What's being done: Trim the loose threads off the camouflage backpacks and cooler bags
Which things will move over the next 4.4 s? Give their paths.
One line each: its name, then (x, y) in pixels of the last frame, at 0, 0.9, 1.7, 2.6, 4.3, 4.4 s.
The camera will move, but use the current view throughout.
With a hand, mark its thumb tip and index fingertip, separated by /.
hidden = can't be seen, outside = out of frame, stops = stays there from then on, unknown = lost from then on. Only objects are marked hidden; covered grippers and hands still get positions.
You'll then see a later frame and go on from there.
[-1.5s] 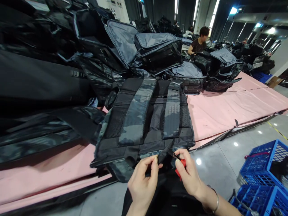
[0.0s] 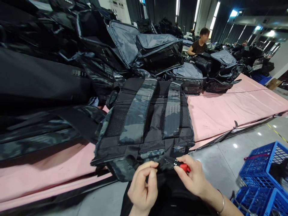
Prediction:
black and camouflage backpack: (145, 126) (146, 126) (146, 127) (146, 124) (112, 138) (120, 136)
red-handled thread snips: (180, 164) (176, 156) (176, 163) (159, 161) (191, 117) (190, 113)
left hand: (151, 171)/(155, 173) (164, 170)/(167, 174) (161, 166)/(160, 162) (136, 175)/(138, 165) unknown
right hand: (177, 168)/(175, 165) (169, 157)/(175, 163) (174, 166)/(173, 162) (159, 163)/(153, 158) (191, 109)/(189, 113) (188, 105)/(185, 105)

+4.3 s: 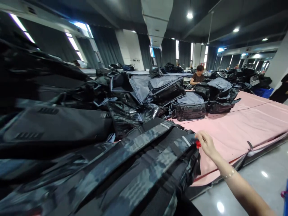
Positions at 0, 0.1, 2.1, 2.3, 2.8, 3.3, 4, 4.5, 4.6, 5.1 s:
black and camouflage backpack: (130, 174) (136, 171) (144, 162) (138, 166) (137, 166) (137, 165) (137, 165) (138, 166) stops
red-handled thread snips: (198, 144) (197, 139) (200, 192) (199, 186) (193, 193) (194, 192) (193, 190) (196, 187) (197, 186) (188, 196)
right hand: (197, 136)/(196, 140) (194, 131)/(192, 132) (188, 179)/(190, 191) (191, 191)/(192, 176) (191, 191)/(189, 188) (191, 190)/(189, 191) (187, 191)/(186, 190) (191, 189)/(188, 183) (192, 190)/(189, 181) (183, 198)/(179, 189)

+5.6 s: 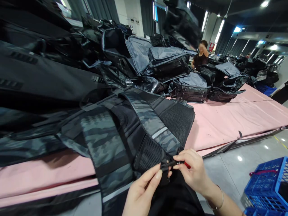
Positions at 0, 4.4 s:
red-handled thread snips: (180, 163) (175, 179)
right hand: (176, 163)/(173, 161) (159, 181)/(162, 183)

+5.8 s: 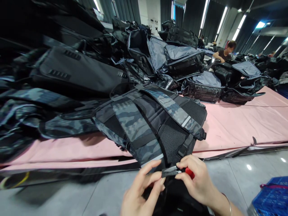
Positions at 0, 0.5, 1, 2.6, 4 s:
red-handled thread snips: (182, 172) (185, 173) (193, 171) (175, 190) (179, 193)
right hand: (179, 173)/(178, 170) (178, 176)/(177, 171) (183, 164)/(180, 171) (177, 193)/(170, 187) (179, 197)/(174, 190)

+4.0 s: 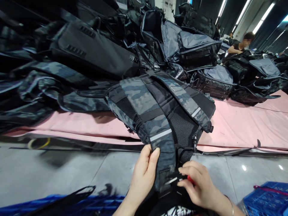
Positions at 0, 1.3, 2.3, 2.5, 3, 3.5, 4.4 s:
red-handled thread snips: (183, 178) (191, 177) (194, 187) (190, 179) (192, 174) (181, 174) (182, 173)
left hand: (159, 150)/(160, 149) (162, 151)/(164, 149) (162, 151)/(162, 156) (162, 159)/(162, 152) (161, 172)/(156, 157) stops
right hand: (182, 182)/(179, 174) (190, 171)/(186, 169) (182, 189)/(186, 195) (181, 175)/(183, 180) (184, 191)/(183, 175) (186, 176)/(181, 172) (186, 176)/(182, 173)

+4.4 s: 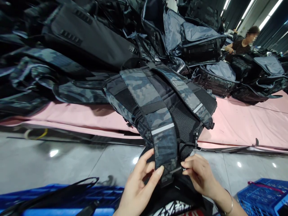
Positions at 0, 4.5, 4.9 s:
black and camouflage backpack: (161, 104) (170, 107) (168, 99)
red-handled thread snips: (181, 169) (212, 142) (170, 166)
left hand: (161, 166)/(156, 151) (47, 184)/(69, 173) (159, 165)/(162, 149)
right hand: (186, 172)/(181, 169) (206, 137)/(210, 128) (158, 169)/(161, 171)

